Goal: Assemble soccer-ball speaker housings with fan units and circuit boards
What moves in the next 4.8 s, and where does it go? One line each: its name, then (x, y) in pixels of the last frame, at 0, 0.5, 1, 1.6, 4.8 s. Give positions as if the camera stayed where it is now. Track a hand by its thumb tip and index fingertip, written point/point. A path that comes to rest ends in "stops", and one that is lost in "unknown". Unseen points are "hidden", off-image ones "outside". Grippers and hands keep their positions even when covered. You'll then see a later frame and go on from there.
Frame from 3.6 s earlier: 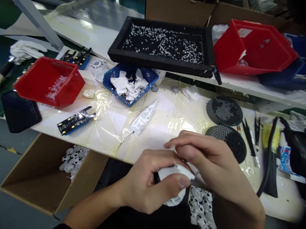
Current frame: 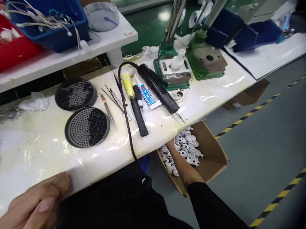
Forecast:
soccer-ball fan housing with blue cap: hidden hidden (169, 169) outside outside

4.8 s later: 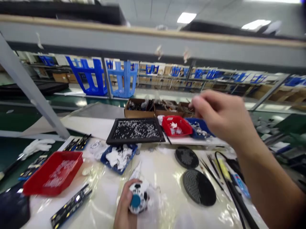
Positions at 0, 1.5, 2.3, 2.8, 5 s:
soccer-ball fan housing with blue cap: (139, 197) (149, 213) (148, 213) (149, 223) outside
left hand: (127, 184)/(137, 180) (154, 205)/(154, 202) (152, 204)/(152, 200) (151, 207)/(154, 203) outside
right hand: (193, 102)/(196, 114) (161, 208)/(160, 207) (167, 210)/(163, 207) (168, 206)/(160, 211) outside/(99, 226)

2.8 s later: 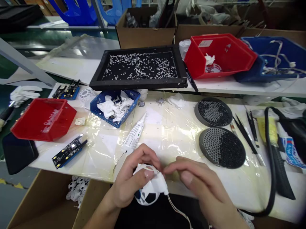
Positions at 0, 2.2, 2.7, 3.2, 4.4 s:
soccer-ball fan housing with blue cap: (148, 185) outside (83, 200) (106, 174) (158, 167)
black tweezers: (252, 125) hidden hidden hidden (188, 169)
left hand: (152, 170)/(158, 163) outside unknown
right hand: (178, 170)/(165, 172) outside/(63, 197) outside (73, 96)/(104, 106) (197, 176)/(189, 169)

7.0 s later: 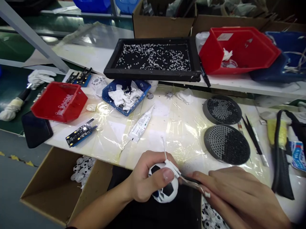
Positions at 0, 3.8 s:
left hand: (175, 175)/(180, 183) (184, 189)/(185, 185)

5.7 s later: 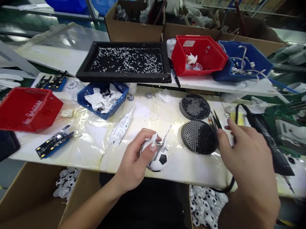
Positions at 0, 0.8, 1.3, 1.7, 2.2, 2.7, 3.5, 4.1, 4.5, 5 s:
soccer-ball fan housing with blue cap: (157, 156) (158, 165) (158, 166) (167, 170) (214, 161) (200, 160) (196, 160) stops
soccer-ball lattice cover shell: hidden (144, 156) (144, 157) (142, 156) (172, 124) (171, 120) stops
black tweezers: (227, 128) (219, 122) stops
crumpled white wipe: (163, 97) (163, 97) (163, 97) (163, 97) (163, 97) (161, 103) (158, 112) (147, 125) (150, 129) (172, 101)
left hand: (157, 143)/(162, 142) (150, 147)/(155, 150) (150, 148)/(157, 148) (145, 149)/(153, 149) (179, 127)/(172, 119) (171, 101)/(167, 95) (156, 110)/(155, 113) (146, 133)/(147, 122) (150, 137)/(150, 127) (162, 101)/(171, 97)

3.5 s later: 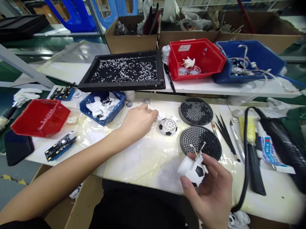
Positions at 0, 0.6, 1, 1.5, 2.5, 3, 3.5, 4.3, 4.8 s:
soccer-ball fan housing with blue cap: (193, 171) (193, 170) (192, 170) (193, 172) (147, 166) (142, 157) (136, 150) (130, 152) (134, 153)
crumpled white wipe: (156, 118) (144, 132) (146, 135) (169, 107) (165, 98) stops
silver utility knife: (237, 139) (237, 139) (237, 139) (237, 139) (237, 139) (236, 131) (193, 157) (150, 165) (152, 164)
left hand: (153, 116)/(152, 119) (141, 140)/(143, 129) (144, 145)/(146, 133) (158, 107)/(167, 103) (141, 157)/(155, 151) (136, 148)/(148, 140) (133, 153)/(141, 136) (137, 158)/(135, 140) (142, 158)/(138, 140)
right hand: (181, 175)/(203, 156) (180, 176)/(200, 155) (180, 176)/(199, 156) (181, 176)/(203, 158) (221, 153)/(220, 144) (236, 135)/(237, 140) (189, 163)/(180, 147) (156, 169)/(147, 157) (150, 168)/(147, 167)

